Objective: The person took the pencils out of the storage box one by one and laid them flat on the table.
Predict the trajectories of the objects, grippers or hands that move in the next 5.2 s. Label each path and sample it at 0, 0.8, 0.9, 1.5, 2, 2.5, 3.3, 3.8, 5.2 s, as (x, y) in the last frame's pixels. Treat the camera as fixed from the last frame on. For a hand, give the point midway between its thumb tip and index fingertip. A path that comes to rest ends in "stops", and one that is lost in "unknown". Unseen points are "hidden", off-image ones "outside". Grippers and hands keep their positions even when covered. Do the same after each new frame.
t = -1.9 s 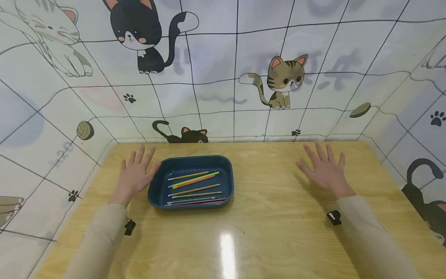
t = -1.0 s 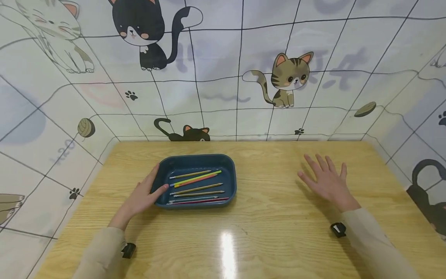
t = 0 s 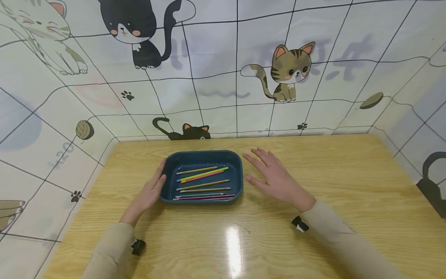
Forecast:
tan pencil with white eraser: (205, 190) (205, 190) (205, 190) (204, 183) (206, 185) (205, 181) (222, 167) (243, 170) (274, 174)
right hand: (247, 166) (210, 182) (209, 183) (210, 184) (213, 187) (211, 182) (232, 171) (253, 173) (282, 177)

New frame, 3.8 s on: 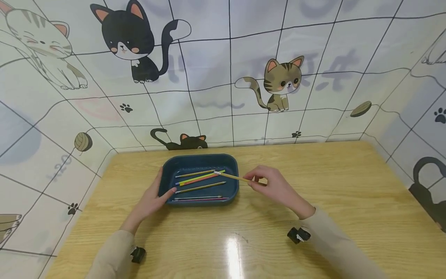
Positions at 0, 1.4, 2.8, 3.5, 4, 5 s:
tan pencil with white eraser: (239, 178) (270, 181) (266, 158) stops
right hand: (249, 182) (278, 184) (273, 158) (274, 157) (275, 156) (254, 159)

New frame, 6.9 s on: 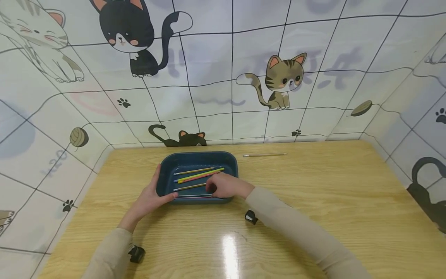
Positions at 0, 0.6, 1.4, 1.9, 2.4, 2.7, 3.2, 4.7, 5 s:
red striped pencil: (199, 197) (199, 196) (199, 195) (199, 184) (196, 181) (197, 175) (200, 166) (261, 164) (267, 166)
right hand: (212, 196) (213, 196) (213, 195) (213, 188) (208, 184) (207, 180) (214, 173) (276, 172) (281, 174)

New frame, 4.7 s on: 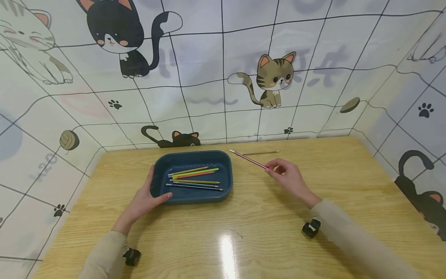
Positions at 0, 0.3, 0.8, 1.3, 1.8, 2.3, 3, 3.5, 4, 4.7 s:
right hand: (269, 169) (274, 171) (274, 169) (274, 168) (274, 167) (274, 162) (280, 161) (283, 158) stops

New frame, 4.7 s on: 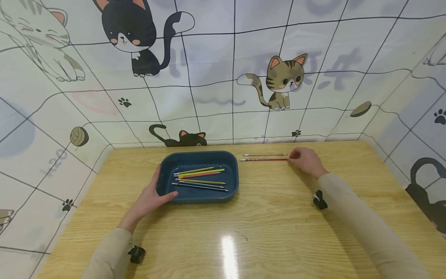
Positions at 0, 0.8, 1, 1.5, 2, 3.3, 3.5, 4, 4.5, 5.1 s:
right hand: (292, 160) (270, 157) (255, 160) (230, 169) (212, 183) (210, 189) (211, 187) (212, 187) (211, 187) (208, 186)

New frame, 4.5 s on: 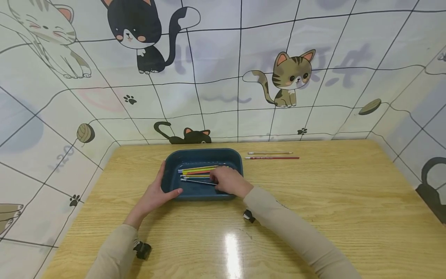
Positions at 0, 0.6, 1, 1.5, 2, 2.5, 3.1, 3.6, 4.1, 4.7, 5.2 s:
blue striped pencil: (206, 183) (204, 181) (204, 178) (199, 172) (208, 170) (224, 175) (247, 168) (264, 165) (271, 170) (272, 166) (273, 164)
right hand: (216, 185) (212, 184) (211, 180) (211, 175) (222, 174) (238, 180) (262, 174) (278, 171) (285, 174) (286, 168) (286, 165)

